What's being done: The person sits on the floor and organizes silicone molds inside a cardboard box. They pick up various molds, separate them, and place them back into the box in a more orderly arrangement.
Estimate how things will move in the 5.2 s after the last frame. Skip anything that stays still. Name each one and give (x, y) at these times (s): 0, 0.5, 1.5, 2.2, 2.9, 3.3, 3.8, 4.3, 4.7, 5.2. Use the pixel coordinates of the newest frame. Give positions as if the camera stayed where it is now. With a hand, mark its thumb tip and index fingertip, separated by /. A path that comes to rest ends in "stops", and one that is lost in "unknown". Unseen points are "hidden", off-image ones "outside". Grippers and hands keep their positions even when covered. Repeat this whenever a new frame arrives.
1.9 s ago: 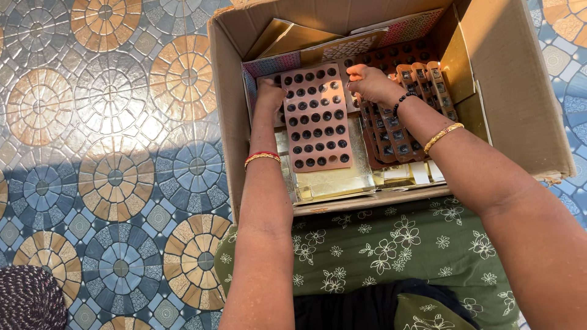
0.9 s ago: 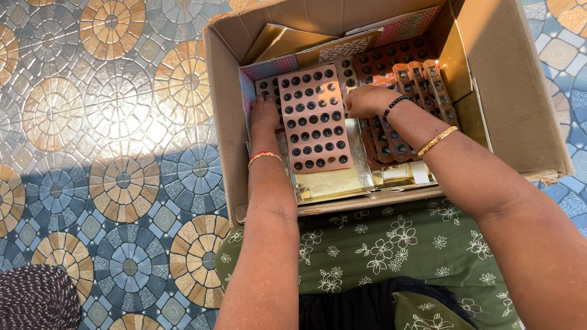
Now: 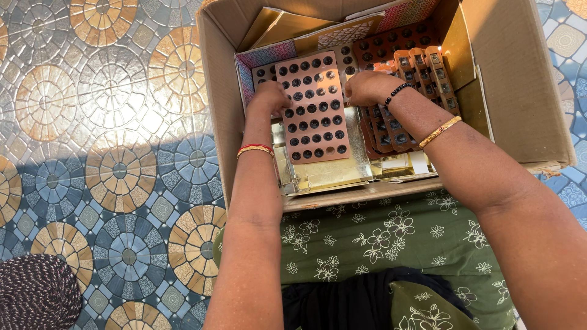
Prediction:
pink silicone mold with round cavities: (313, 108) (313, 108) (313, 108) (313, 108) (313, 108) (313, 108) (318, 96) (332, 104) (353, 80) (334, 87)
left hand: (289, 106)/(284, 103) (324, 148)/(324, 145) (284, 98)/(280, 95) (331, 143)/(335, 135) (329, 145)/(329, 134) (301, 92)/(282, 74) (306, 73)/(304, 60) (311, 75)/(311, 57) (309, 114)/(301, 119) (287, 89)/(284, 92)
right hand: (351, 103)/(351, 98) (349, 101)/(350, 95) (352, 103)/(360, 101) (353, 103)/(357, 102) (353, 101)/(359, 102) (350, 100)/(357, 93) (338, 53)/(342, 26) (338, 68)/(341, 60) (358, 35)/(364, 24) (359, 42)/(367, 34)

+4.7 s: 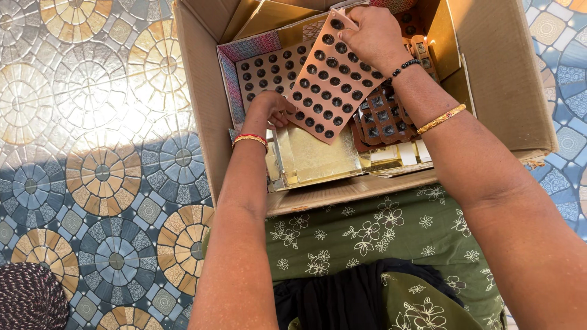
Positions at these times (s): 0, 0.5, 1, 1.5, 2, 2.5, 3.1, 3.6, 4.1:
pink silicone mold with round cavities: (337, 78) (318, 84) (299, 132) (299, 131) (305, 129) stops
cardboard box: (353, 86) (353, 86) (353, 86) (353, 86) (353, 86) (353, 86) (345, 72) (348, 66) (356, 60)
left hand: (295, 112)/(287, 118) (272, 87)/(268, 90) (252, 114)/(246, 114) (293, 120)/(287, 120) (313, 139)/(306, 137) (326, 90)/(311, 84) (342, 182)/(320, 171) (346, 172)/(319, 162) (347, 176)/(327, 158)
right hand: (340, 33)/(346, 22) (341, 40)/(349, 33) (332, 110)/(343, 115) (329, 104)/(336, 106) (337, 136)/(344, 129) (411, 30)/(411, 30) (386, 165)/(403, 147) (389, 159)/(411, 136) (393, 148)/(423, 115)

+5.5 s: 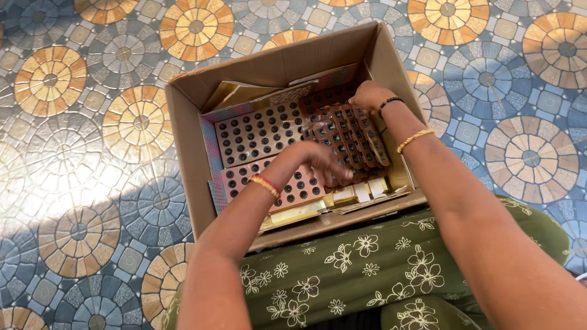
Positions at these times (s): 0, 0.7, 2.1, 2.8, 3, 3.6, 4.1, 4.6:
brown silicone mold with square cavities: (360, 138) (346, 122) (304, 63) (298, 119) (300, 121) (302, 124) (318, 131) (316, 139)
left hand: (348, 176)/(335, 176) (348, 115)/(343, 109) (279, 66)/(279, 69) (277, 114)/(276, 110) (279, 105)/(281, 95) (281, 121)/(282, 127) (301, 124)/(301, 130) (295, 117)/(294, 117)
right hand: (353, 104)/(363, 108) (354, 100)/(361, 92) (326, 65)/(324, 64) (319, 127)/(324, 135) (322, 134)/(330, 139) (318, 125)/(323, 129) (340, 120)/(343, 125) (380, 87)/(387, 87)

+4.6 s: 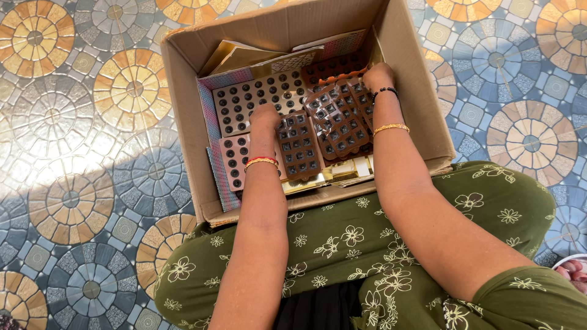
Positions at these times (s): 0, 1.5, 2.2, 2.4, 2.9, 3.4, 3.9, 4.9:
brown silicone mold with square cavities: (369, 105) (333, 113) (298, 140) (299, 142) stops
brown silicone mold with square cavities: hidden hidden hidden hidden hidden (338, 129) (338, 126) (328, 108)
left hand: (273, 120)/(272, 120) (311, 101)/(310, 102) (280, 115)/(279, 121) (283, 120)/(279, 125) (283, 136)/(282, 145) (282, 133)/(280, 140) (319, 123)/(312, 125) (320, 94)/(318, 94)
right hand: (363, 80)/(370, 79) (339, 99)/(339, 98) (313, 122)/(316, 127) (313, 127)/(319, 135) (316, 132)/(321, 137) (324, 106)/(330, 113) (338, 96)/(340, 102) (319, 81)/(315, 68)

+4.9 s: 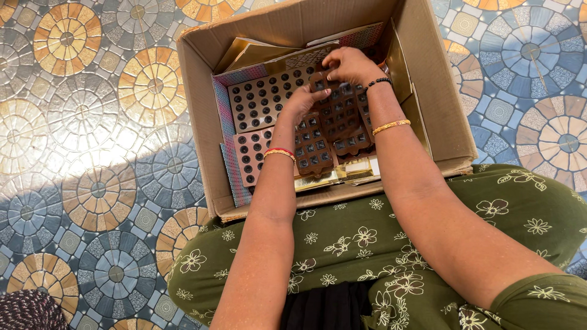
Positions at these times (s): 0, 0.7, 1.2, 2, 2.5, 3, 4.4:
brown silicone mold with square cavities: (338, 105) (304, 134) (306, 135) (312, 136) stops
brown silicone mold with square cavities: hidden hidden hidden hidden (385, 104) (375, 102) (303, 74)
left hand: (330, 91)/(328, 91) (293, 108)/(292, 113) (294, 129)/(286, 115) (303, 110)/(298, 90) (313, 110)/(310, 90) (321, 109)/(318, 88) (289, 68)/(291, 55)
right hand: (329, 78)/(325, 64) (310, 115)/(312, 120) (317, 126)/(323, 129) (344, 86)/(348, 73) (358, 89)/(368, 70) (359, 75)/(365, 72) (322, 62)/(322, 77)

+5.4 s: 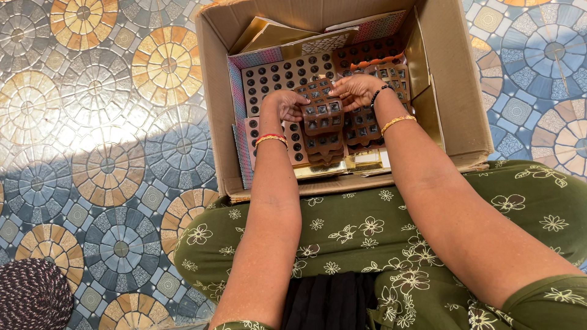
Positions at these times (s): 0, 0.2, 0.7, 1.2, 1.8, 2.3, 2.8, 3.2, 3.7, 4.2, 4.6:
brown silicone mold with square cavities: (321, 107) (320, 114) (320, 118) (319, 116) (320, 119) (320, 119) (320, 119) (320, 119) hidden hidden hidden
brown silicone mold with square cavities: hidden hidden hidden (393, 88) (387, 96) (382, 93) (368, 77) (329, 53) (315, 116) (320, 115) (312, 117)
left hand: (309, 104)/(305, 108) (306, 112)/(302, 116) (308, 115)/(300, 118) (310, 100)/(283, 85) (316, 89)/(288, 72) (317, 93)/(300, 70) (334, 86)/(323, 64) (321, 63)/(318, 59) (306, 111)/(302, 115) (306, 113)/(296, 118) (300, 93)/(288, 93)
right hand: (330, 95)/(333, 95) (332, 105)/(336, 107) (335, 113)/(340, 117) (334, 97)/(341, 99) (382, 81)/(399, 66) (378, 82)/(398, 54) (366, 65)/(364, 53) (340, 32)/(340, 22) (324, 90)/(325, 87) (334, 83)/(333, 81) (373, 75)/(378, 77)

